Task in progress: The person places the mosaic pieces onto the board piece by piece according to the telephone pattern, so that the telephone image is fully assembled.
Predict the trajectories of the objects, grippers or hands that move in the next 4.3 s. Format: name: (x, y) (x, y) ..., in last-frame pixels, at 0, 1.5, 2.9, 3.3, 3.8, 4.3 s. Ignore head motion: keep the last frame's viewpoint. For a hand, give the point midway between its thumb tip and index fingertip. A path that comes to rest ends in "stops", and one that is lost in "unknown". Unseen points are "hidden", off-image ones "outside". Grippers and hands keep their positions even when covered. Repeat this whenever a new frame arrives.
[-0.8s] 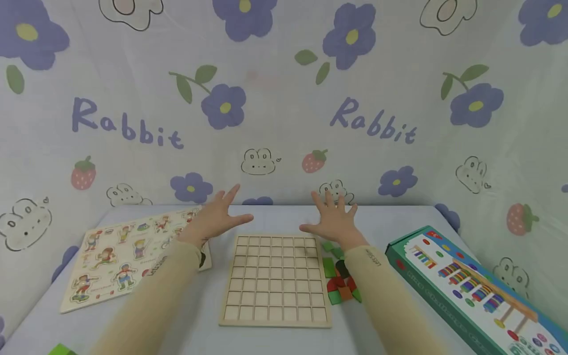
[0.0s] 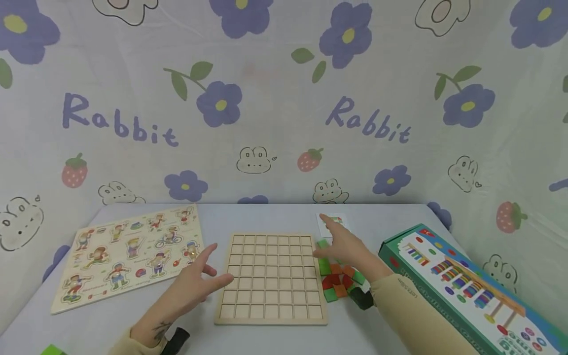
wooden grid board: (272, 275) (272, 269) (273, 262) stops
green square tile: hidden (360, 277) (359, 275) (359, 275) (339, 242) (303, 241)
left hand: (235, 250) (238, 287) (238, 275) stops
right hand: (319, 228) (321, 296) (358, 269) (360, 269) (340, 237) (307, 231)

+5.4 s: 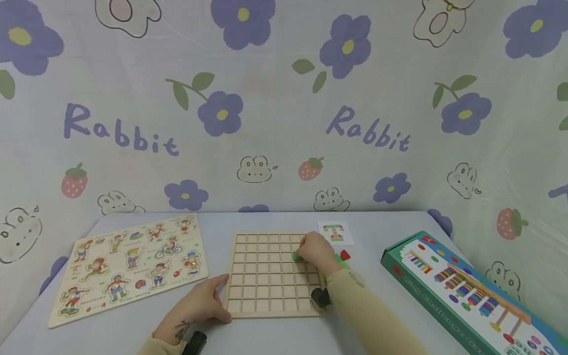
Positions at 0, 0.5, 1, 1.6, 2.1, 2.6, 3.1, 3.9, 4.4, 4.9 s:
red quarter-circle tile: (345, 255) hidden hidden hidden (308, 239) (298, 244) stops
right hand: (305, 247) (323, 237) (343, 244) (344, 243) (312, 232) (302, 237) (301, 239) (327, 236) (357, 279) (361, 291)

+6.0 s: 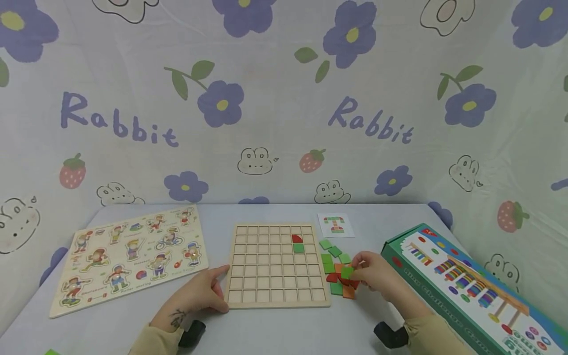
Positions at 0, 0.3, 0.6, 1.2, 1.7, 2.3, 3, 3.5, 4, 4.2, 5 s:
lime green square tile: (347, 272) (309, 241) (292, 235) (286, 237) stops
right hand: (348, 263) (315, 235) (298, 227) (292, 227) (292, 228) (292, 228) (293, 230) (296, 223) (332, 226) (338, 232) (343, 246)

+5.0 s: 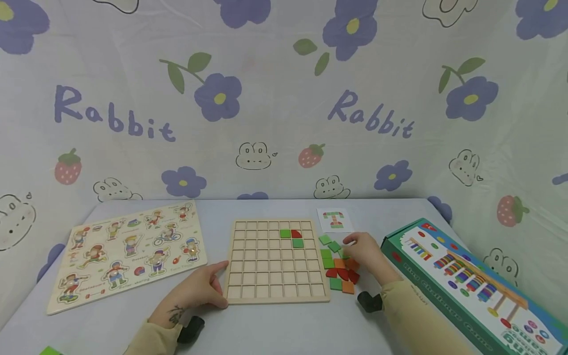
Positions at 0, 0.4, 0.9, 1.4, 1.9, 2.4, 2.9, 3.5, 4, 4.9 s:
pale green square tile: (343, 253) (342, 253) (335, 243) (285, 230) (276, 234) stops
green square tile: (334, 247) (334, 247) (334, 247) (334, 247) (334, 247) (334, 247) (334, 247) (334, 247) (334, 247) (326, 229)
right hand: (343, 242) (344, 246) (339, 235) (294, 220) (283, 223) (283, 228) (281, 223) (321, 216) (336, 237) (329, 226)

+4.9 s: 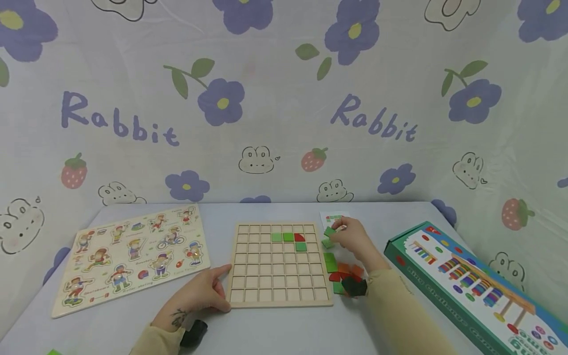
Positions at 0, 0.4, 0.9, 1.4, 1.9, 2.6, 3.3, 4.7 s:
green square tile: (329, 232) (287, 222) (265, 233) (266, 236) stops
red quarter-circle tile: (357, 280) (357, 280) (357, 280) (357, 280) (357, 280) (357, 280) (356, 280) (294, 226)
right hand: (332, 229) (294, 220) (274, 227) (274, 229) (272, 228) (327, 235) (356, 269) (299, 220)

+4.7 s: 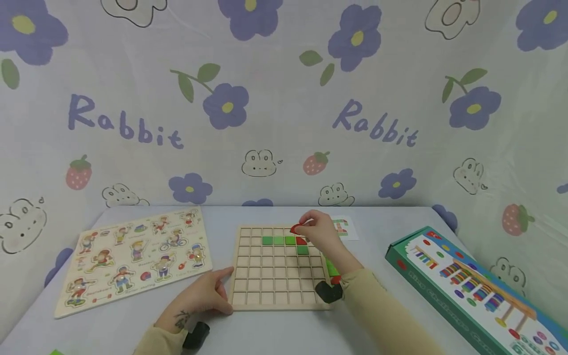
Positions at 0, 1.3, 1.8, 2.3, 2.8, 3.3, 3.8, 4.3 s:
red quarter-circle tile: (296, 229) (256, 241) stops
right hand: (301, 223) (265, 232) (264, 233) (265, 228) (304, 219) (330, 235) (333, 241) (326, 234)

